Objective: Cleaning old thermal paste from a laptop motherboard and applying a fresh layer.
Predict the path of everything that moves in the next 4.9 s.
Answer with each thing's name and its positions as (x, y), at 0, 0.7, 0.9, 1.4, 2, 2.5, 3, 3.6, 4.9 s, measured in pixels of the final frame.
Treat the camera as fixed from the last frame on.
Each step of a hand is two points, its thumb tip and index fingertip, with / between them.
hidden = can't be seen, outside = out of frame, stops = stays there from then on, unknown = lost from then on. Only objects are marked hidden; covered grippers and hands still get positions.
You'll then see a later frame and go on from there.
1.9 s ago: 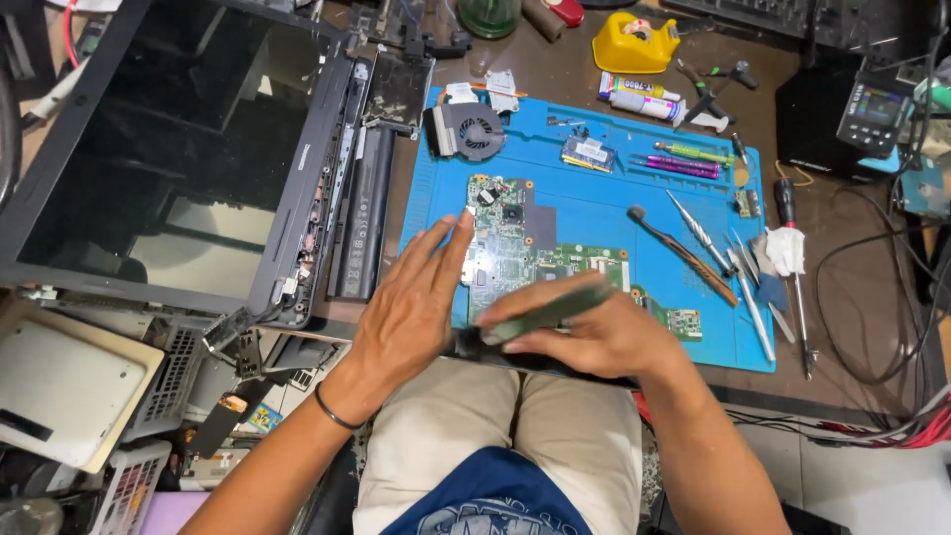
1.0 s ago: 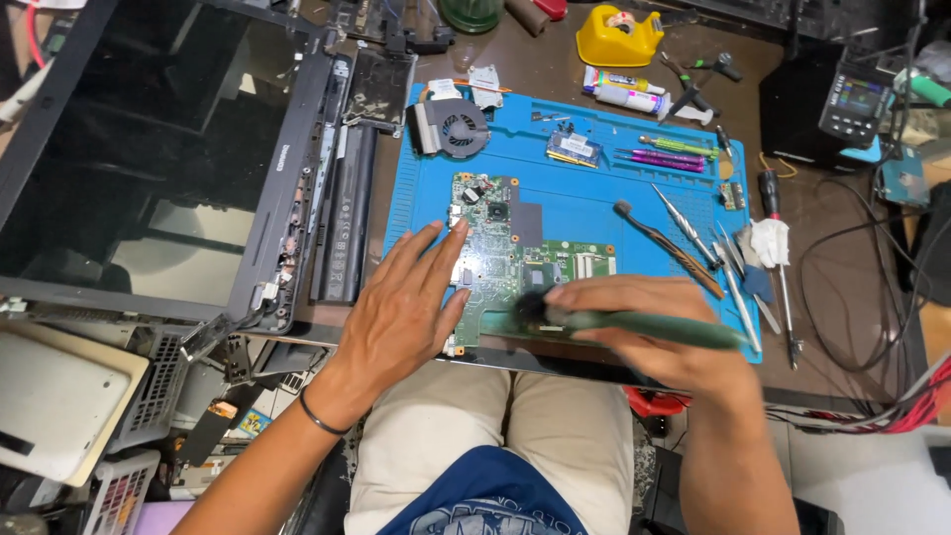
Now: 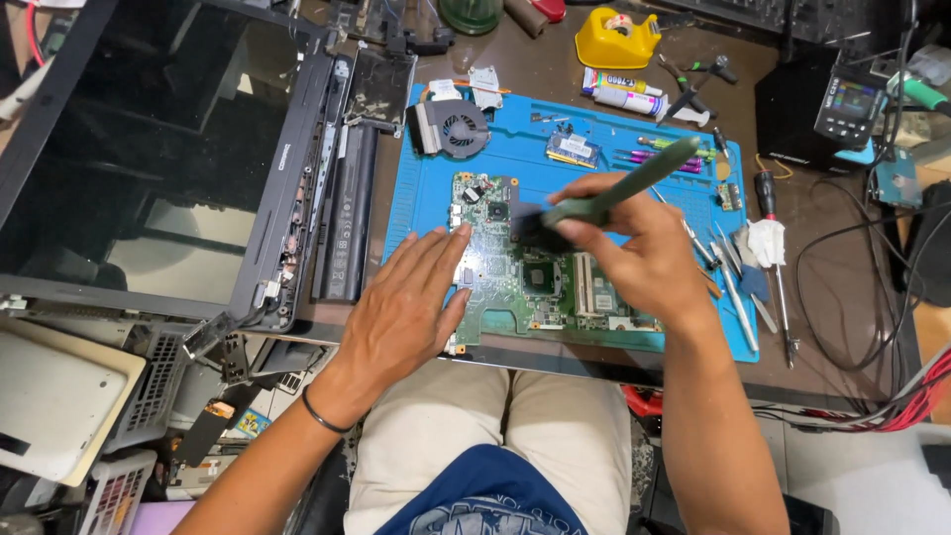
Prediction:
green-handled paintbrush: (597, 202) (494, 199) (491, 208) (474, 204) (510, 264) (629, 253) (710, 294) (752, 278) (812, 325)
left hand: (469, 290)/(472, 231) (462, 294)/(444, 213) (460, 296)/(446, 214) (434, 287)/(415, 207) (453, 295)/(432, 210) (486, 317)/(480, 243) (490, 325)/(486, 249) (493, 329)/(487, 250) (488, 321)/(484, 251)
right hand: (564, 225)/(565, 194) (484, 217)/(468, 191) (476, 199)/(453, 176) (473, 205)/(451, 182) (492, 293)/(474, 269) (611, 270)/(611, 244) (682, 311)/(676, 285) (685, 277)/(707, 253) (825, 325)/(833, 312)

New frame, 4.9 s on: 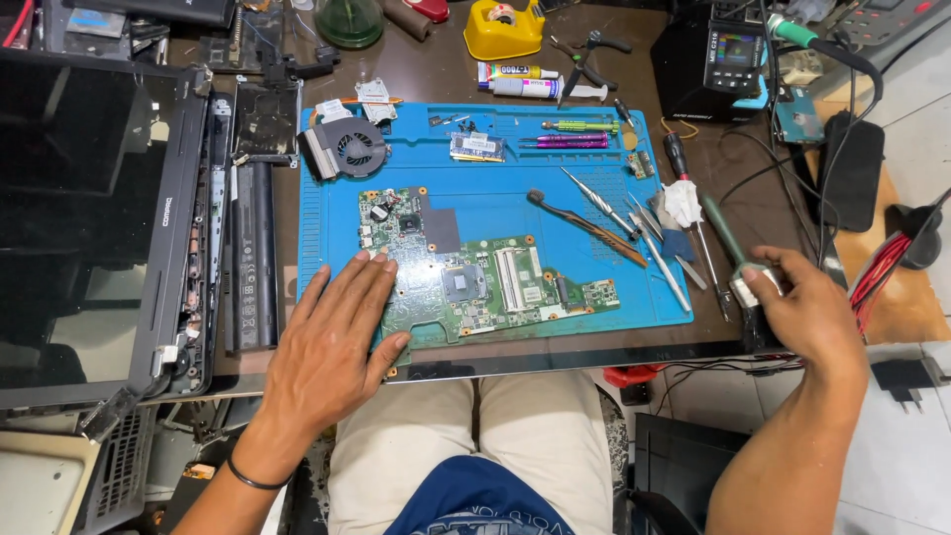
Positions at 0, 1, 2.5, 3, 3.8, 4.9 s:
metal tweezers: (654, 227) (654, 227) (557, 244) (551, 243) hidden (682, 228)
right hand: (750, 270)/(758, 255) (740, 256)/(736, 256) (560, 249)/(555, 244) (548, 247)/(547, 242) (580, 259)/(566, 269) (694, 244)/(690, 215)

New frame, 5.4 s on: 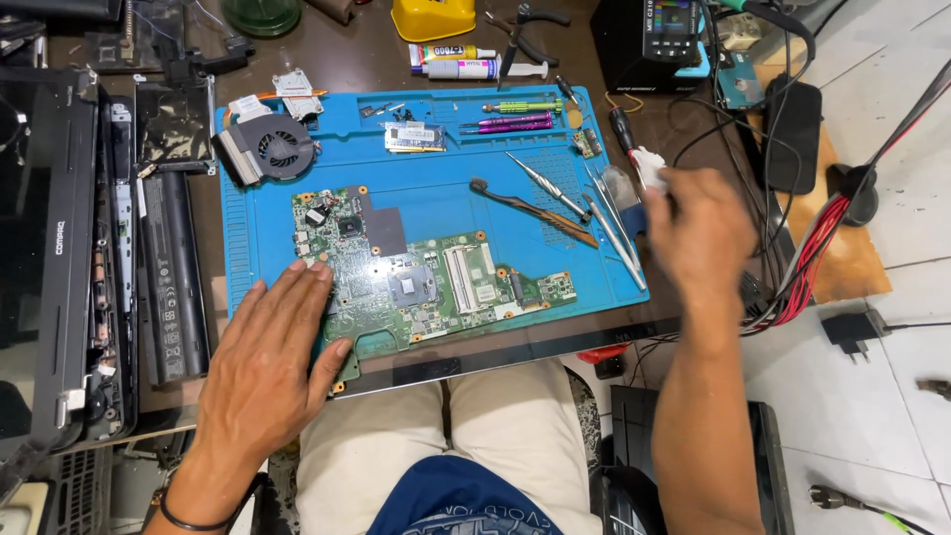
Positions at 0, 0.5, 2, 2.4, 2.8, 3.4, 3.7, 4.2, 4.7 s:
green-handled paintbrush: (702, 238) (708, 233) (607, 267) (551, 262) (550, 276) (548, 282) (489, 302) (377, 365) (498, 283)
right hand: (650, 197)/(661, 177) (720, 250)/(738, 238) (612, 287)/(592, 259) (536, 261)/(521, 235) (534, 284)/(516, 259) (526, 309)/(507, 289) (522, 316)/(505, 298) (393, 362)/(370, 344) (546, 305)/(514, 285)

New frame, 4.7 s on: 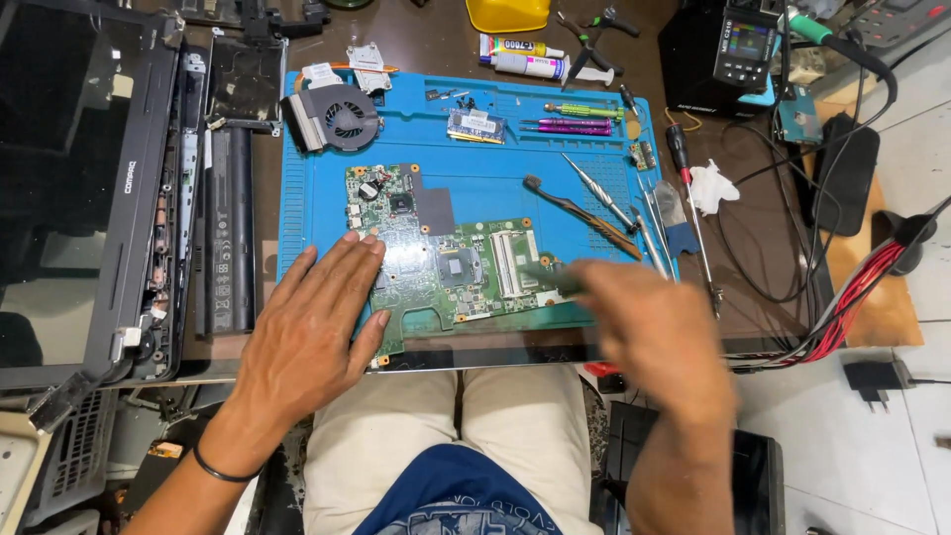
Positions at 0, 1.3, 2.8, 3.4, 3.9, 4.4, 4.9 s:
green-handled paintbrush: (562, 281) (579, 376) (756, 234) (746, 251) stops
right hand: (598, 310)/(568, 285) (563, 358)/(532, 344) (762, 245)/(764, 224) (642, 253)/(646, 239) (613, 247)/(620, 250) (621, 248)/(625, 248) (778, 418)/(770, 417)

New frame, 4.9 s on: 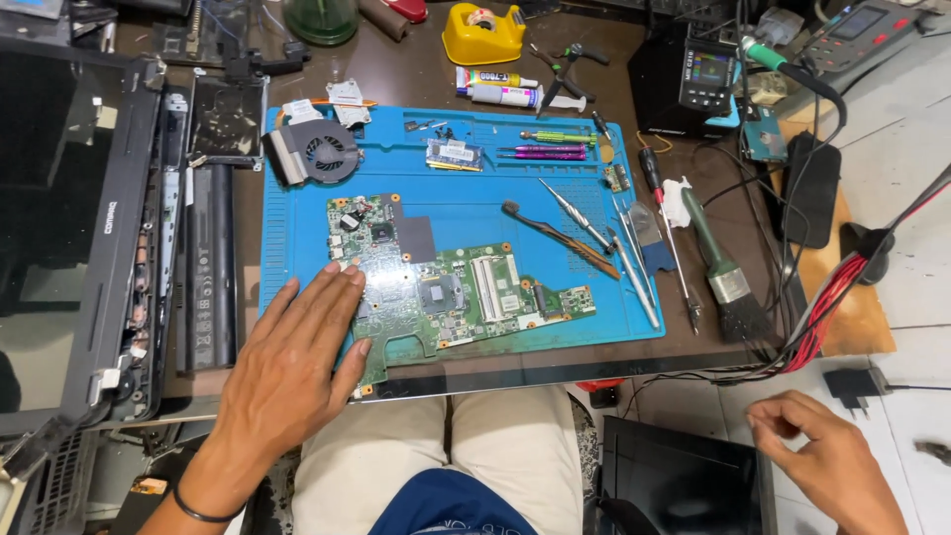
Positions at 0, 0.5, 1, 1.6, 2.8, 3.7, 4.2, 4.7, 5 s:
crumpled white tissue: (675, 202) (675, 202) (675, 202) (679, 190) (404, 294) (405, 300) (392, 287) (402, 289) (410, 284)
left hand: (366, 342)/(364, 277) (388, 377)/(367, 281) stops
right hand: (761, 428)/(753, 428) (795, 388)/(795, 371) (713, 292)/(709, 276) (685, 208)/(686, 186) (443, 291)/(438, 274) (455, 298)/(428, 293) (432, 288)/(422, 283) (437, 284)/(430, 283) (447, 277)/(442, 281)

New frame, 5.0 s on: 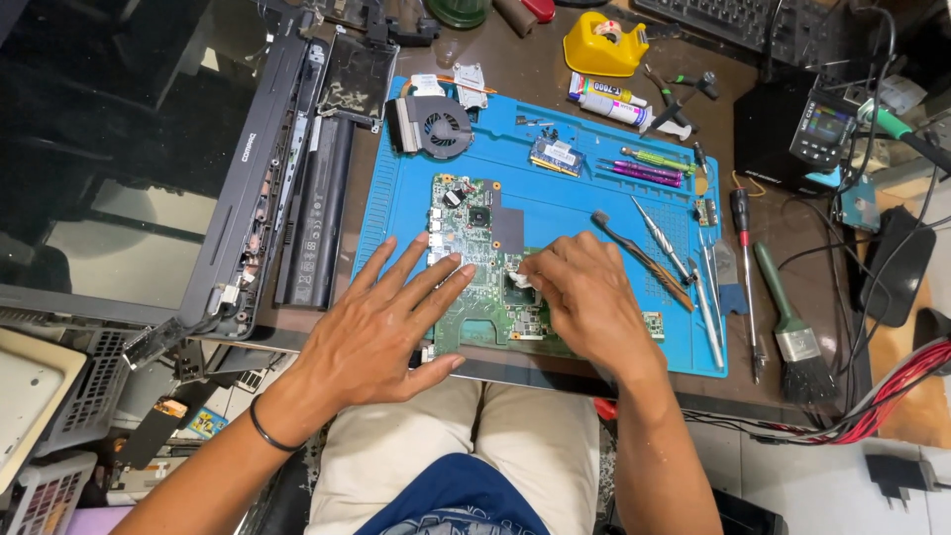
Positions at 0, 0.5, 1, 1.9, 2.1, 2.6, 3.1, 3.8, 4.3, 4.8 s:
crumpled white tissue: (519, 275) (527, 277) (537, 277) (533, 276) (521, 297) (531, 279) (509, 276) (523, 272) (514, 284) (542, 276)
right hand: (534, 276)/(527, 279) (540, 277)/(533, 280) (543, 283)/(536, 281) (549, 277)/(539, 283) (535, 290)/(525, 297) (556, 272)/(532, 283) (531, 270)/(518, 276) (531, 270)/(518, 280) (529, 280)/(513, 288) (550, 283)/(535, 290)

